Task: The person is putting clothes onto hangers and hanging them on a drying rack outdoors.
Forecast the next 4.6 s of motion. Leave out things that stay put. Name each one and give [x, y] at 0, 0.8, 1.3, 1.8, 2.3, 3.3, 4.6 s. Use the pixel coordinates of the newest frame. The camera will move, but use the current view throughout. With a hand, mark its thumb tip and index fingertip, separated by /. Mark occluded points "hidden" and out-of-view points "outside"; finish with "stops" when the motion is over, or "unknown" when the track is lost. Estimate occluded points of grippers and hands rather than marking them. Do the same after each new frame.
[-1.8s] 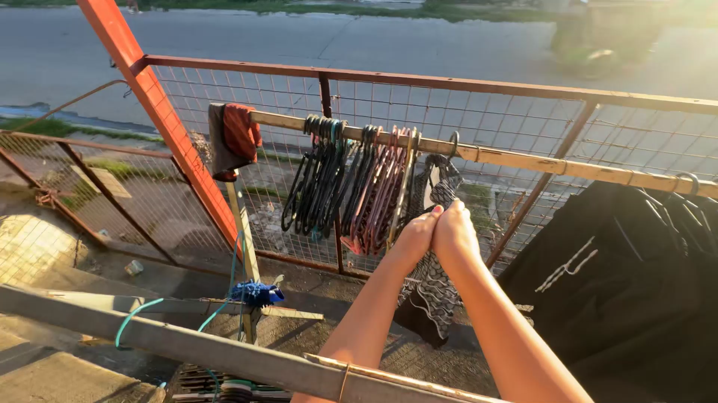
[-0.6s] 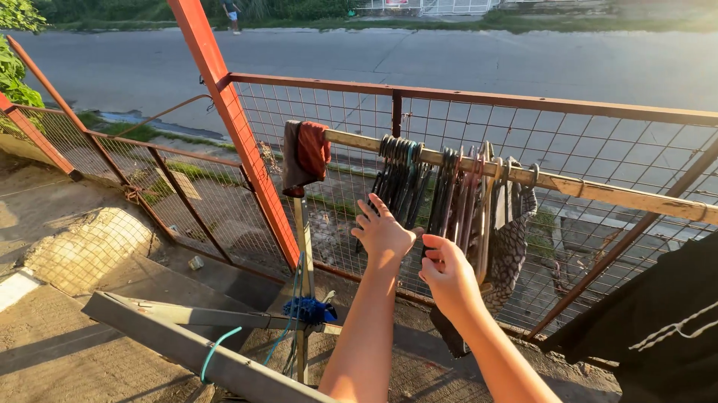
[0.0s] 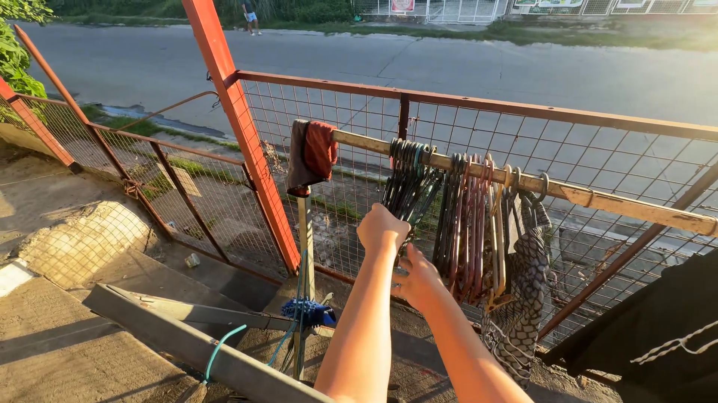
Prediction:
thick bunch of black hangers: [402, 196] [385, 167] [386, 162] [385, 176] [377, 184] [381, 192] [397, 307]
bunch of teal and black hangers: [424, 196] [424, 196] [424, 196] [424, 196] [424, 196] [400, 210] [411, 201]
left hand: [399, 226]/[382, 217] [378, 187]/[373, 187] [385, 177]/[379, 176] [380, 201]/[367, 190] [393, 201]/[370, 199] [391, 189]/[396, 198] [436, 344]/[430, 344]
right hand: [412, 248]/[410, 249] [367, 235]/[373, 224] unknown

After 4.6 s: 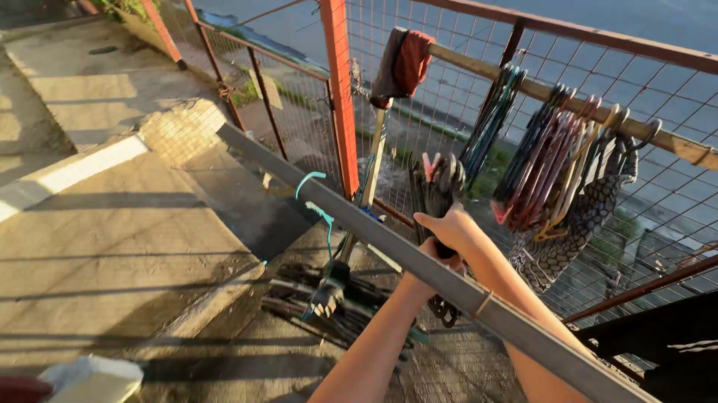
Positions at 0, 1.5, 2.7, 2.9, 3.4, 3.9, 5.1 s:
thick bunch of black hangers: [440, 218] [319, 378] [307, 336] [308, 328] [303, 342] [308, 291] hidden
turquoise wire hanger: [329, 241] [329, 241] [313, 258] [309, 258] [301, 266] [291, 286] [315, 155]
left hand: [465, 256]/[459, 258] [291, 309]/[292, 310] [281, 317]/[283, 308] [288, 319]/[290, 302] [273, 340]/[274, 338] [247, 354]/[253, 347] [477, 170]/[459, 140]
right hand: [422, 216]/[456, 215] [319, 377]/[337, 364] [322, 352]/[334, 315] [320, 334]/[332, 299] [298, 327]/[288, 316] [315, 288]/[313, 271] [459, 188]/[485, 172]

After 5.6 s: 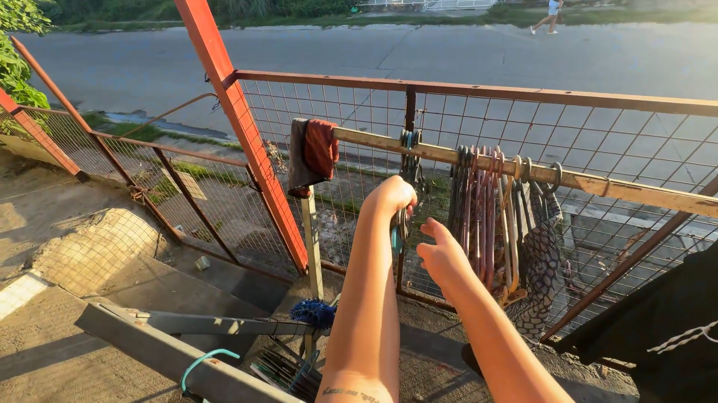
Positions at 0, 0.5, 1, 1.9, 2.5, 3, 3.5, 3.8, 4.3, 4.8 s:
bunch of teal and black hangers: [408, 190] [403, 186] [409, 189] [391, 187] [391, 189] [385, 199] [387, 196] [367, 191] [380, 212] [374, 297]
left hand: [414, 199]/[414, 206] [410, 172]/[420, 175] [414, 170]/[415, 174] [401, 168]/[405, 170] [398, 190]/[403, 198] [390, 216]/[376, 211] [380, 205]/[375, 198] [372, 188]/[357, 181] [380, 187]/[372, 180] [375, 266]/[372, 271]
right hand: [421, 248]/[430, 219] [393, 251]/[392, 249] outside/[329, 400] [405, 195]/[391, 197] [406, 210]/[405, 216] [393, 229]/[398, 229] [386, 212]/[391, 207] [402, 213]/[409, 200] [420, 187]/[423, 192] [381, 258]/[378, 262]

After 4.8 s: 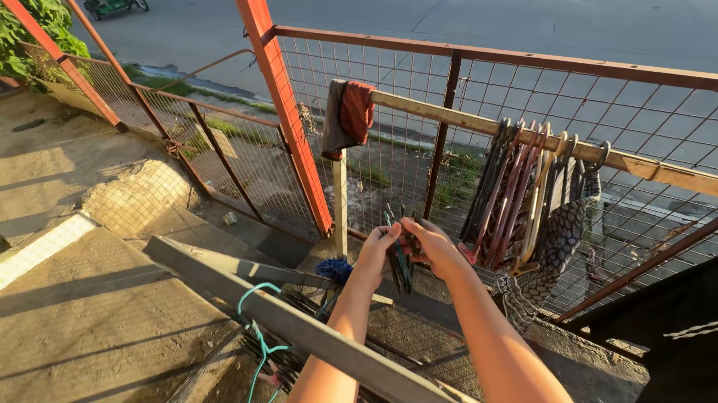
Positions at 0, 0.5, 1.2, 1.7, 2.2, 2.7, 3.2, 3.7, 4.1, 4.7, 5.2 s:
bunch of teal and black hangers: [401, 252] [410, 286] outside outside outside outside outside outside outside outside outside
turquoise wire hanger: [264, 364] [264, 364] [264, 364] [264, 364] [264, 364] [264, 364] [264, 364] [264, 364] [264, 364] [225, 372] [237, 367]
left hand: [400, 227]/[395, 233] [431, 302]/[418, 291] outside outside outside outside outside outside outside/[233, 401] outside outside
right hand: [406, 220]/[402, 225] [437, 288]/[434, 282] outside outside outside outside outside outside outside [261, 402]/outside outside

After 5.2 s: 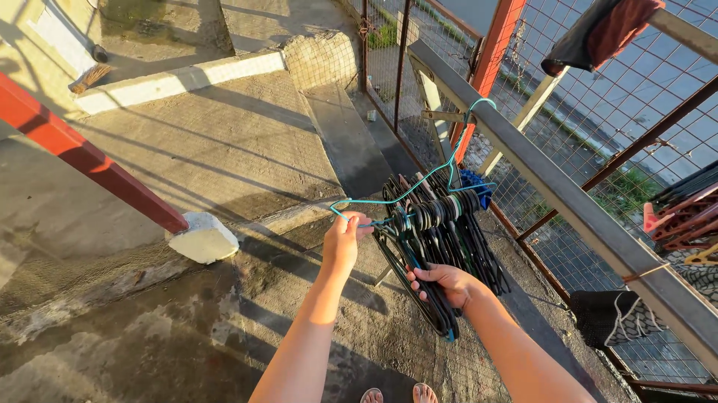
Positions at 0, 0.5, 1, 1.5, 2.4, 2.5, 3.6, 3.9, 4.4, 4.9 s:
bunch of teal and black hangers: [420, 278] [416, 273] [427, 278] [414, 232] stops
small bunch of dark hangers: outside outside outside outside outside outside outside [687, 163] [666, 171] [577, 254]
bunch of pink and cream hangers: [687, 222] [687, 222] [687, 222] [687, 222] outside outside outside outside outside outside
turquoise wire hanger: [415, 196] [422, 193] [432, 188] [421, 181] stops
left hand: [355, 218]/[363, 218] [358, 215]/[365, 215] [364, 213]/[375, 215] [489, 237]/[484, 235] [709, 153]/[688, 142] [704, 171]/[683, 144] outside [670, 179]/[666, 184] [618, 198]/[625, 213] [534, 280]/[536, 293]
right hand: [416, 268]/[408, 267] [409, 267]/[401, 263] [423, 285]/[418, 279] [510, 244]/[515, 237] outside [705, 180]/outside outside outside/[715, 228] [666, 200]/[667, 199] [564, 225]/[547, 233]

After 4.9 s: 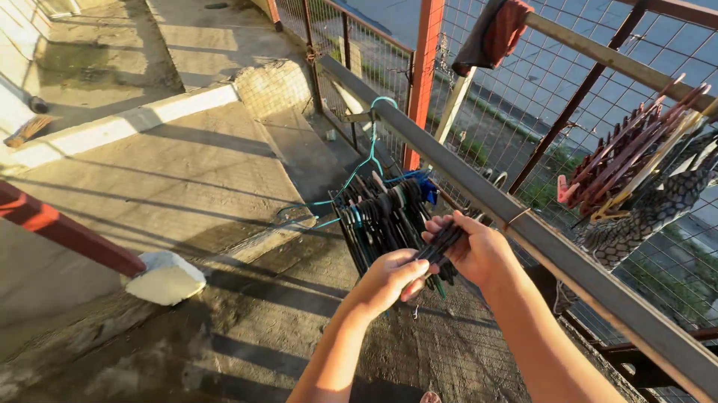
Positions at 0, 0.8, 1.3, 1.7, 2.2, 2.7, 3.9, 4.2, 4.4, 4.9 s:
small bunch of dark hangers: [451, 233] [296, 291] [310, 269] [330, 281] [341, 260] [345, 249] hidden hidden hidden hidden
bunch of pink and cream hangers: [623, 157] [623, 157] [623, 157] [623, 157] [623, 157] [623, 157] [618, 144] [594, 128] [581, 119] [528, 79]
left hand: [423, 262]/[432, 273] [297, 294]/[306, 307] [334, 302]/[333, 300] [354, 322]/[346, 313] [384, 307]/[370, 289] [505, 203]/[497, 188] [606, 153]/[588, 124] [590, 139]/[585, 119] [570, 128]/[564, 112] [513, 75]/[506, 69]
right hand: [458, 210]/[445, 220] [306, 275]/[297, 282] [324, 276]/[315, 273] [343, 285]/[346, 287] [388, 263]/[387, 262] [525, 196]/[517, 193] [596, 184]/[628, 179] [577, 167]/[600, 163] [557, 158]/[582, 152] [504, 118]/[519, 113]

